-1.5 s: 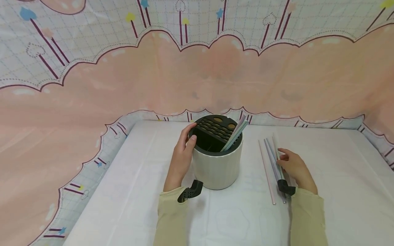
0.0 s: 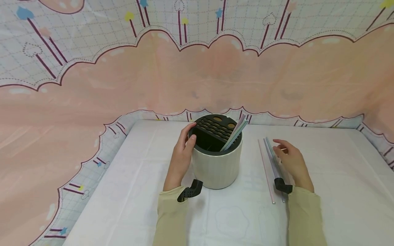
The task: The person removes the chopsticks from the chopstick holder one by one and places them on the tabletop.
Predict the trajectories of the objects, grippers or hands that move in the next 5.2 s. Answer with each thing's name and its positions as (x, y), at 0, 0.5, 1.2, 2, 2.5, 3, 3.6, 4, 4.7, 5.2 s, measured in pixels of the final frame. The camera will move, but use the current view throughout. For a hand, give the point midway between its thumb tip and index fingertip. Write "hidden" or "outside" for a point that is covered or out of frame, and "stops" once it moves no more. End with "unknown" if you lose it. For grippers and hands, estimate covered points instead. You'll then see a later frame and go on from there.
purple chopstick: (235, 130) (235, 130) (235, 130) (235, 130) (229, 136) (239, 133) (273, 128) (284, 126) (292, 127) (266, 135)
right hand: (269, 143) (251, 134) (234, 136) (223, 144) (221, 149) (226, 143) (256, 131) (274, 127) (287, 126) (260, 134)

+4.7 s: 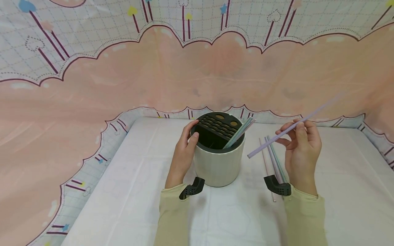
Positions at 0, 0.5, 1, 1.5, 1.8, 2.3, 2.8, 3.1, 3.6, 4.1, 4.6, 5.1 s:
purple chopstick: (297, 124) (270, 132) (258, 147) (256, 160) (257, 164) (259, 167) (259, 167) stops
right hand: (292, 123) (264, 131) (252, 143) (251, 148) (251, 152) (251, 156) (252, 157) (253, 158) (252, 152) (248, 137) (255, 128) (244, 129)

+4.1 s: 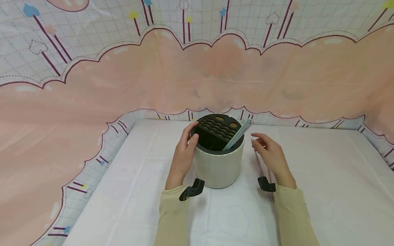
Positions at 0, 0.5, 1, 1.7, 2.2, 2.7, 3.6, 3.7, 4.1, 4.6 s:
pink chopstick: (241, 134) (241, 134) (241, 134) (241, 134) (239, 137) (241, 134) (292, 127) (299, 127) (315, 128) (304, 127)
right hand: (248, 137) (254, 128) (243, 130) (226, 142) (223, 146) (229, 140) (282, 125) (291, 125) (310, 123) (299, 121)

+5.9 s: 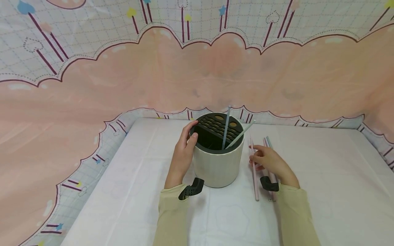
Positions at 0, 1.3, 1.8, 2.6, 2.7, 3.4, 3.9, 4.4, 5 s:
pink chopstick: (254, 167) (263, 167) stops
right hand: (246, 153) (254, 157) (254, 154) (252, 135) (251, 133) (236, 135) (227, 143) (223, 146) (219, 147)

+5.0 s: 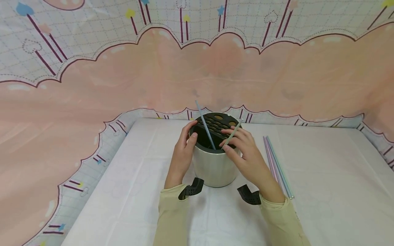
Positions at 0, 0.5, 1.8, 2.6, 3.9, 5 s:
pale green chopstick: (232, 135) (257, 128) (305, 129) (266, 139) (255, 146) (254, 163)
right hand: (219, 147) (243, 132) (295, 127) (262, 127) (246, 142) (248, 152)

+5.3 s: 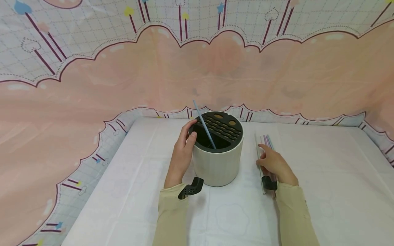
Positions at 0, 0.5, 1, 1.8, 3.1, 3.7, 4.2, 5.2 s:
right hand: (253, 153) (256, 155) (255, 150) (247, 134) (221, 135) (207, 141) (205, 146) (204, 148)

